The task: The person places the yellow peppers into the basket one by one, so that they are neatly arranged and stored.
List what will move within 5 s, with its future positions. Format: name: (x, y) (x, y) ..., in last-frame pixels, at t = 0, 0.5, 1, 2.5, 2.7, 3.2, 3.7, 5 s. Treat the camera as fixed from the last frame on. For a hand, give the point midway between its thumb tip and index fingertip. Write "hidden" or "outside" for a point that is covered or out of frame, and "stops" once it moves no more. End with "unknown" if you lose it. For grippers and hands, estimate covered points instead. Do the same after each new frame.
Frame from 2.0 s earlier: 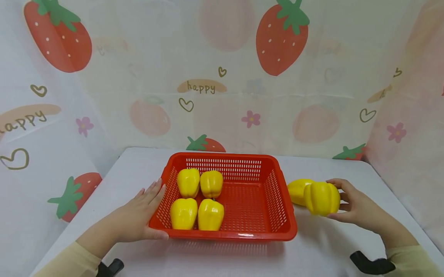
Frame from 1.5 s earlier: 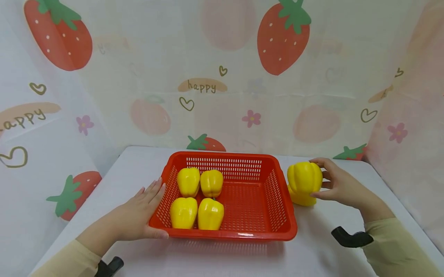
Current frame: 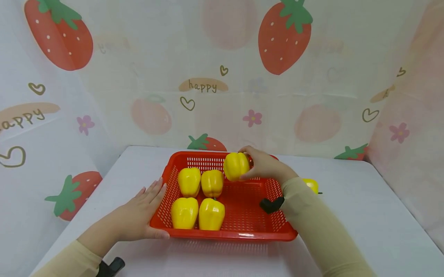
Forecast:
yellow bell pepper: (236, 166) (234, 171) (235, 177) (236, 185) stops
right hand: (235, 165) (233, 168) (233, 174) (238, 167) (241, 164) (256, 159) (280, 160) (303, 185)

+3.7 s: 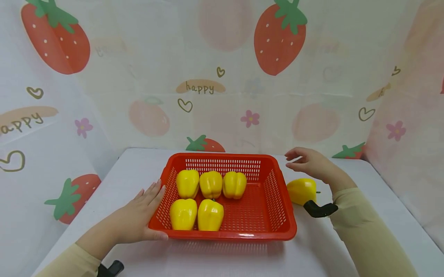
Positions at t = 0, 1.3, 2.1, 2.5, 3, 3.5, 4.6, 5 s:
yellow bell pepper: (302, 191) (303, 192) (302, 191) (302, 194) (302, 194) (303, 194) (309, 182) (307, 171)
right hand: (278, 160) (301, 185) (301, 180) (302, 181) (297, 187) (297, 189) (302, 179) (300, 168)

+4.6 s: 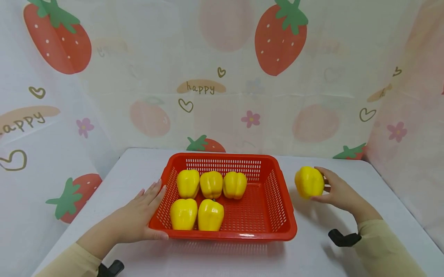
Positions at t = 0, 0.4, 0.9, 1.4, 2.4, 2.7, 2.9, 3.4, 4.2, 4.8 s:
yellow bell pepper: (309, 182) (308, 171) (294, 166) (270, 167) (239, 183) (238, 186) (236, 190) (237, 206) (238, 212) (238, 215)
right hand: (302, 179) (300, 169) (288, 164) (265, 165) (237, 179) (235, 183) (232, 186) (233, 200) (235, 206) (236, 209)

